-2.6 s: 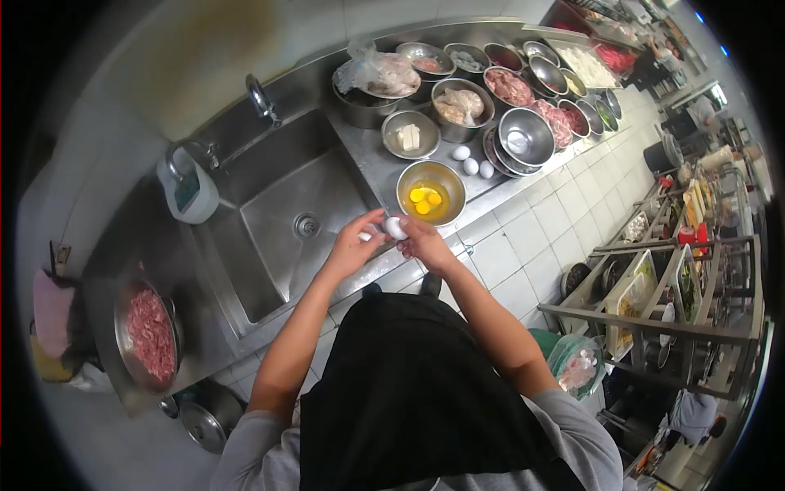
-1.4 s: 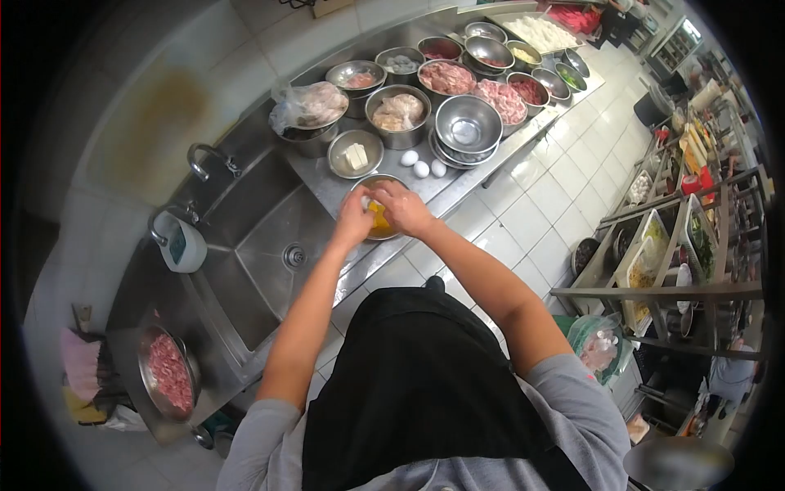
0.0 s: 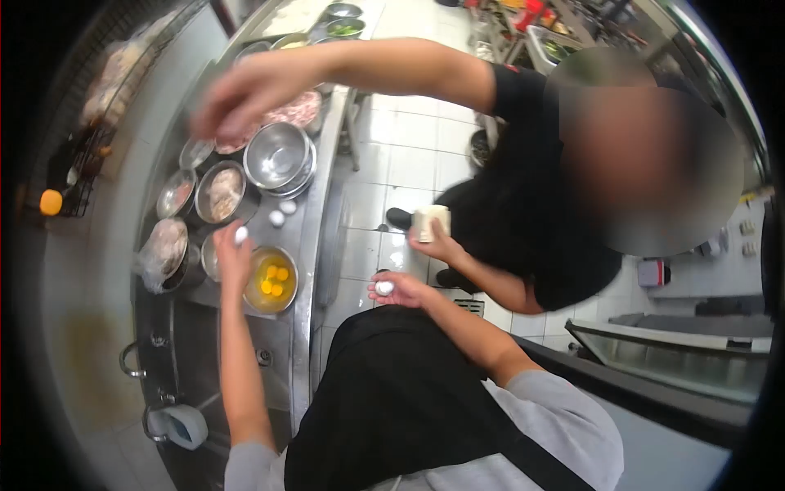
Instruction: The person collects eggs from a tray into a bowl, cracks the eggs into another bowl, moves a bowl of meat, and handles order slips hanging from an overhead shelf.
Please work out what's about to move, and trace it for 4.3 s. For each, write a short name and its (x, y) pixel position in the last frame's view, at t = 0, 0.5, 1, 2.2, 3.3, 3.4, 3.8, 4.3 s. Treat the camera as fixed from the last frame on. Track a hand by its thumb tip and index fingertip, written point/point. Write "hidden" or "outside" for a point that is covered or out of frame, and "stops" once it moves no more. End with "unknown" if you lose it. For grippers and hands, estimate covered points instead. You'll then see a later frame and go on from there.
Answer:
white egg: (384, 288) (525, 284) hidden hidden hidden hidden hidden hidden
white egg: (240, 234) (247, 307) (240, 343) (281, 335) hidden hidden hidden (266, 279)
left hand: (245, 237)/(239, 218) (251, 307)/(246, 293) (244, 344)/(235, 330) (269, 353)/(269, 346) (270, 269)/(273, 265) (269, 263)/(270, 264) (270, 267)/(266, 267) (267, 274)/(263, 267)
right hand: (380, 273)/(374, 277) (532, 274)/(524, 274) (532, 343)/(531, 342) (284, 340)/(270, 326) (271, 290)/(261, 273) (270, 285)/(261, 270) (271, 289)/(260, 274) (270, 292)/(255, 274)

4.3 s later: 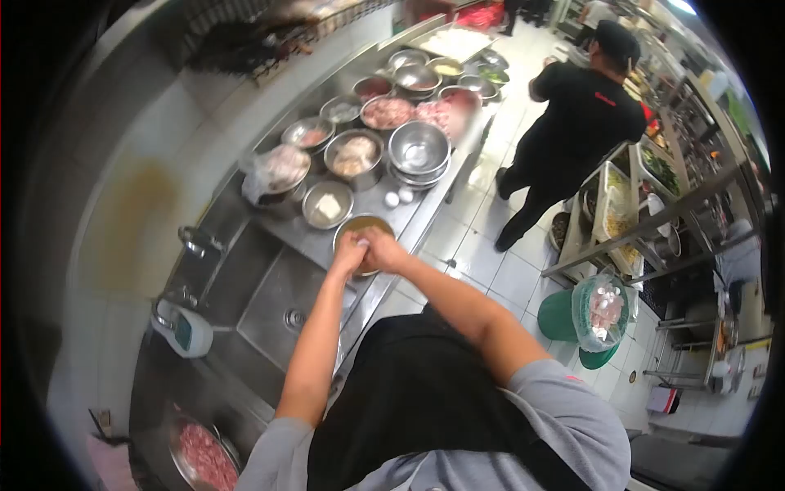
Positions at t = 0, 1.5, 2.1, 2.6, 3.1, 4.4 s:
white egg: (363, 243) (608, 300) hidden hidden hidden hidden
white egg: (391, 199) hidden (361, 263) (364, 295) (372, 256) (430, 245)
left hand: (366, 239)/(362, 233) (396, 202)/(389, 193) (345, 255)/(354, 262) (326, 319)/(325, 312) (359, 261)/(361, 248) (395, 206)/(386, 196)
right hand: (362, 255)/(358, 233) (608, 294)/(608, 292) (355, 270)/(350, 247) (350, 301)/(346, 286) (364, 248)/(363, 253) (435, 243)/(434, 233)

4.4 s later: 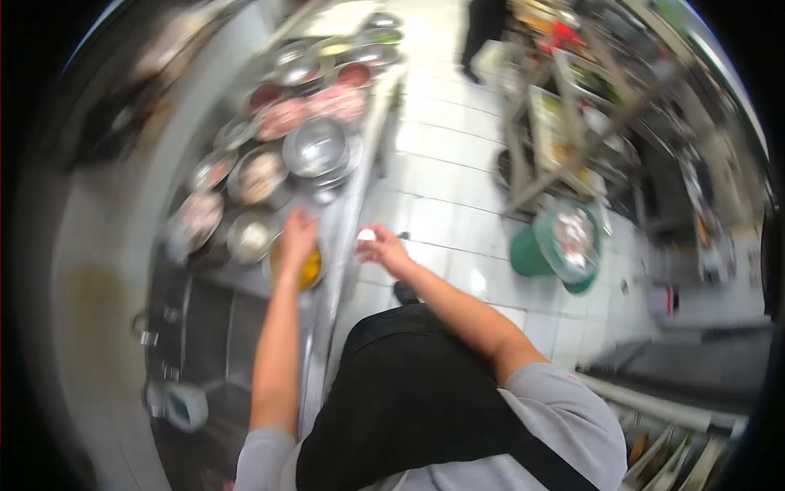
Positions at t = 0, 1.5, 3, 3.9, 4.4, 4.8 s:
white egg: (321, 196) (309, 301) (299, 260) hidden hidden hidden
small steel bowl of cracked eggs: (297, 263) (297, 263) (297, 263) (297, 263) (296, 267) (276, 317)
left hand: (314, 215)/(302, 206) (281, 347)/(284, 345) (296, 262)/(288, 263) (263, 288)/(266, 294) (282, 284)/(284, 281) (270, 341)/(275, 343)
right hand: (364, 239)/(361, 228) (297, 318)/(283, 305) (299, 265)/(288, 256) (457, 218)/(453, 208) (548, 238)/(550, 238) (462, 240)/(466, 245)

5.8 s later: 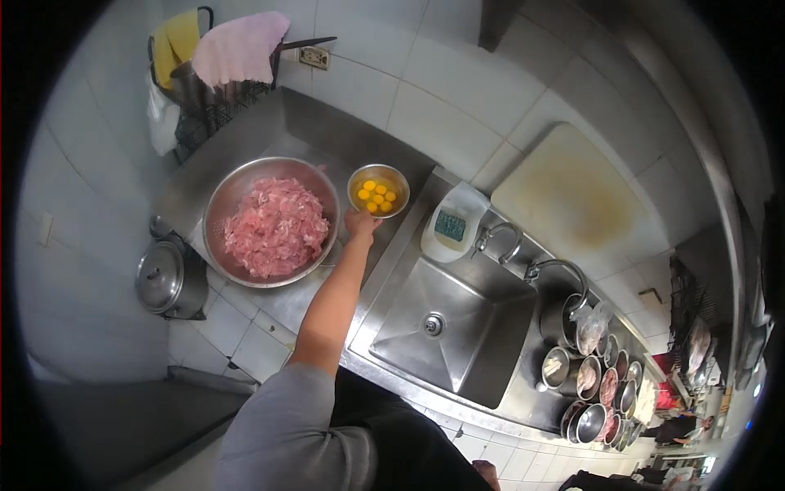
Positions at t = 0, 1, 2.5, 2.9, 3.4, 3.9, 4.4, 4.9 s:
small steel bowl of cracked eggs: (378, 191) (357, 186) (383, 204) (343, 183) (312, 159) (313, 152) stops
large steel colander of raw meat: (271, 222) (271, 222) (270, 224) (272, 234) (271, 234) (272, 243) (275, 214) (275, 214)
left hand: (367, 203)/(364, 200) (309, 266)/(310, 264) (217, 228)/(215, 229) (218, 235)/(217, 236) (219, 227)/(220, 230) (210, 233)/(210, 239) (336, 222)/(340, 215) (413, 324)/(414, 326)
right hand: (471, 461)/(469, 460) (433, 409)/(425, 410) (395, 222)/(408, 227) (361, 199)/(375, 201) (327, 171)/(338, 170) (351, 192)/(350, 195) (514, 302)/(522, 299) (528, 287)/(521, 285)

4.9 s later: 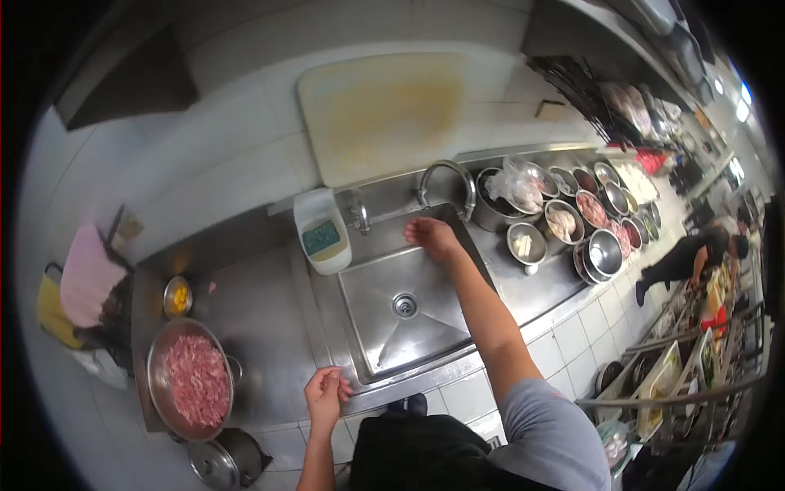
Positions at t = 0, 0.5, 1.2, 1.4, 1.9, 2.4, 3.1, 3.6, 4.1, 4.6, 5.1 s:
left hand: (338, 367)/(343, 366) (441, 227)/(452, 237) (412, 217)/(403, 211) (465, 278)/(457, 278) (653, 302)/(651, 298) (664, 305)/(667, 296) (671, 276)/(670, 275) (697, 283)/(691, 287) (692, 291)/(690, 295) (701, 298)/(699, 301) (702, 308)/(700, 310)
right hand: (416, 219)/(410, 223) (459, 249)/(459, 249) (635, 459)/(635, 463) (681, 462)/(680, 467) (620, 433)/(619, 440) (632, 426)/(635, 433) (660, 357)/(659, 363) (689, 306)/(688, 308) (678, 312)/(678, 316) (682, 302)/(680, 305) (677, 307)/(674, 311)

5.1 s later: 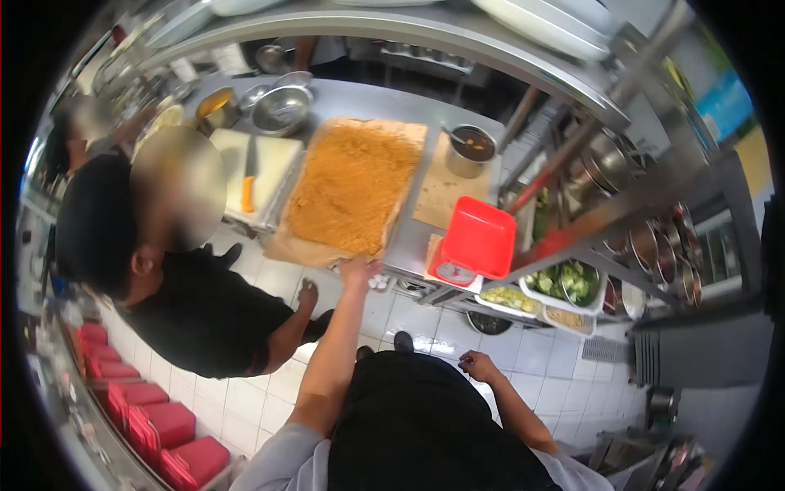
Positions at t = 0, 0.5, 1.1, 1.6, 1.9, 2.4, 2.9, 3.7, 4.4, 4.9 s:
left hand: (365, 249)/(366, 248) (371, 242)/(372, 250) (374, 306)/(366, 308) (337, 296)/(328, 305) (306, 305)/(299, 313) (260, 308)/(257, 316) (203, 303)/(204, 308) (174, 272)/(176, 276) (164, 263)/(165, 266) (170, 263)/(171, 265)
right hand: (459, 363)/(461, 358) (465, 350)/(467, 346) (467, 340)/(476, 339) (433, 304)/(425, 302) (355, 260)/(347, 256) (287, 234)/(287, 236) (210, 241)/(217, 242) (182, 218)/(186, 218) (180, 245)/(184, 249) (219, 85)/(235, 71)

